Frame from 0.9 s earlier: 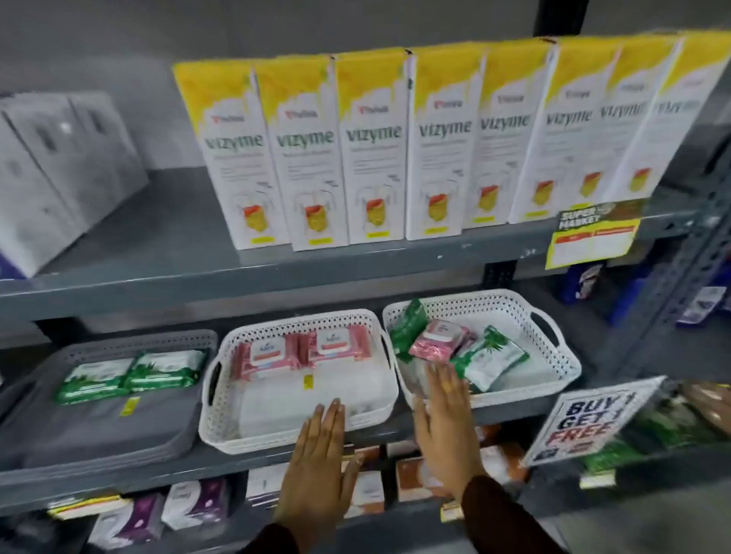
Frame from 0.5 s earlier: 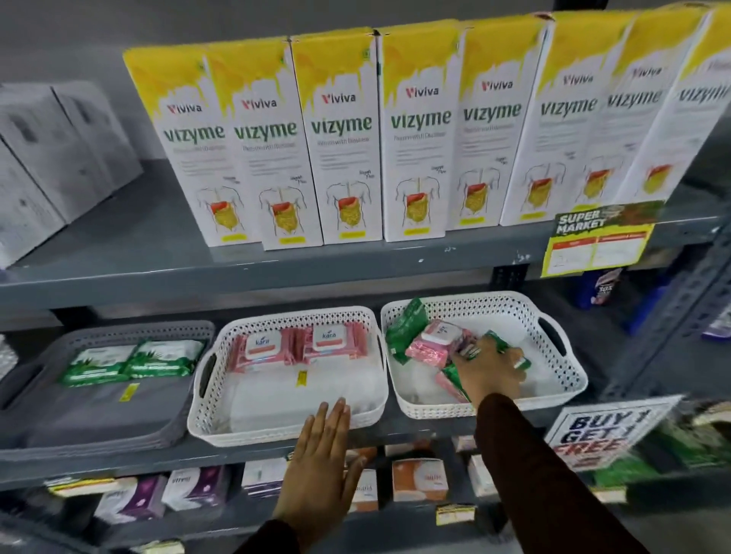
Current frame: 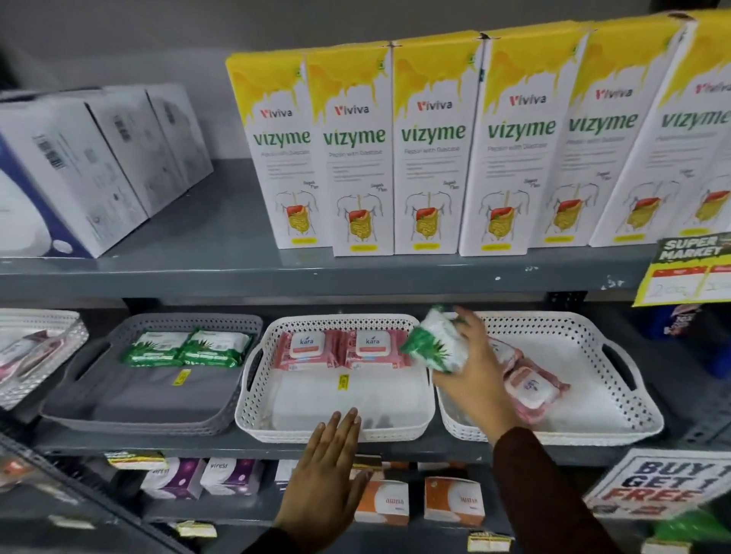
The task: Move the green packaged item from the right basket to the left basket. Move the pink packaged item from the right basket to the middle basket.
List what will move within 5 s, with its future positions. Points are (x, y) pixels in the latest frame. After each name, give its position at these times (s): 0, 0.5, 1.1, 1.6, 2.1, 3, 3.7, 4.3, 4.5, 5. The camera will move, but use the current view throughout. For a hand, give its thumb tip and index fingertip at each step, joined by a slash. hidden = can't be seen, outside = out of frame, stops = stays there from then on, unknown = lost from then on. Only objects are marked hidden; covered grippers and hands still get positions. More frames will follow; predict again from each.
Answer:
green wipes pack: (436, 342) (274, 363) (189, 376) (205, 378) stops
pink Kara wipes pack: (532, 390) (532, 390) (532, 390) (542, 390) (531, 400) (377, 382) stops
pink Kara wipes pack: (503, 356) (503, 356) (503, 356) (503, 356) (503, 356) (497, 348) (397, 337) (326, 404) stops
left hand: (370, 469)/(358, 419) (262, 460)/(251, 423) (185, 442)/(180, 413) (390, 444)/(384, 399) (392, 446)/(383, 408) (352, 441)/(336, 397) (321, 442)/(300, 398) (340, 442)/(316, 395) (368, 443)/(339, 394) (337, 447)/(316, 402)
right hand: (433, 377)/(449, 313) (292, 380)/(270, 328) (181, 381)/(189, 359) (463, 360)/(487, 354) (501, 413)/(518, 380) (444, 343)/(447, 329) (395, 379)/(405, 335) (446, 329)/(452, 329) (440, 325)/(450, 346) (442, 336)/(447, 323)

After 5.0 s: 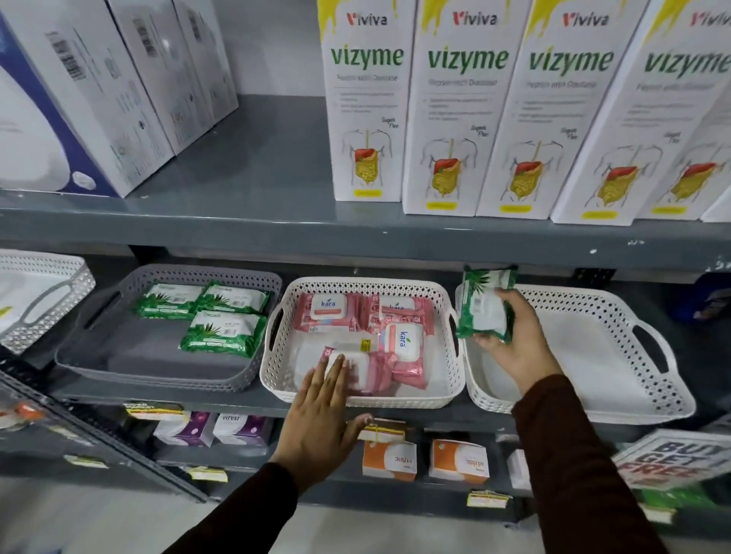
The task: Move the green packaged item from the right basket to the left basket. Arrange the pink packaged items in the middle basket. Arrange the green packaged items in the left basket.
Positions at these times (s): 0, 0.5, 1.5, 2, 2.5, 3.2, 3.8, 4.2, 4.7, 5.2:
pink Kara wipes pack: (404, 351) (404, 351) (404, 351) (404, 351) (398, 349) (402, 353) (389, 346) (391, 350) (400, 349) (400, 349)
pink Kara wipes pack: (355, 371) (355, 371) (328, 367) (306, 340) (302, 332) (302, 332) (326, 340) (337, 347) stops
green wipes pack: (485, 304) (215, 313) (141, 338) (141, 338) (141, 338) (141, 338) (141, 338) (141, 338) (141, 338) (146, 344)
left hand: (368, 411)/(344, 365) (163, 384)/(144, 353) (283, 316)/(305, 336) (268, 297)/(308, 325) (342, 290)/(367, 311) (379, 289)/(402, 347) (335, 324)/(327, 294) (340, 330)/(336, 302) (194, 340)/(209, 329) (117, 349)/(150, 320)
right hand: (479, 306)/(483, 293) (198, 324)/(205, 307) (369, 349)/(361, 360) (337, 351)/(323, 347) (421, 338)/(413, 337) (443, 318)/(410, 317) (387, 331)/(399, 304) (383, 337)/(398, 312) (208, 338)/(206, 310) (213, 359)/(206, 323)

